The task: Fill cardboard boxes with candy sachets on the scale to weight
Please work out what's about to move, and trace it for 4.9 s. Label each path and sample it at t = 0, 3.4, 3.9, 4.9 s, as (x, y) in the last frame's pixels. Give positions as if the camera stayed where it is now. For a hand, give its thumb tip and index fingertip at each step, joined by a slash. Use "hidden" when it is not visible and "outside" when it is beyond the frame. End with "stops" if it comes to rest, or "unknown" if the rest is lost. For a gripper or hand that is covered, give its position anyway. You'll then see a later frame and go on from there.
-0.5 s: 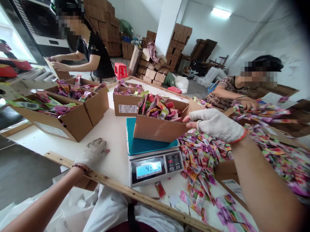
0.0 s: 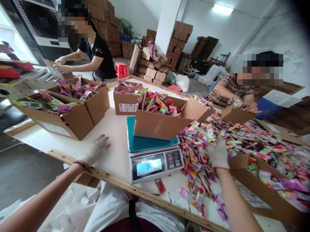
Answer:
cardboard box of candy sachets: (198, 111) (198, 111) (198, 111) (155, 113)
left hand: (107, 143)/(107, 139) (110, 149)/(110, 147) (130, 96)/(129, 74) (156, 122)/(154, 122)
right hand: (201, 146)/(207, 142) (204, 144)/(200, 143) (193, 144)/(188, 139) (187, 105)/(185, 99)

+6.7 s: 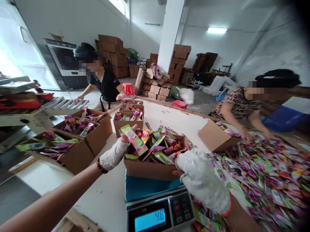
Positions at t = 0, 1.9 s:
cardboard box of candy sachets: (154, 156) (157, 162)
left hand: (124, 132)/(138, 126) (152, 134)/(155, 126)
right hand: (178, 167)/(177, 168) (179, 151)/(178, 144)

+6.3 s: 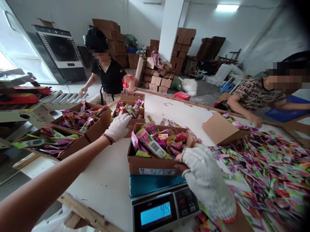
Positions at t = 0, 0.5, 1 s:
cardboard box of candy sachets: (129, 117) (126, 135) (126, 135)
left hand: (129, 125)/(131, 117) (116, 120)/(125, 108) (168, 136)/(162, 132)
right hand: (181, 161)/(176, 161) (236, 185)/(246, 165) (211, 195)/(210, 188)

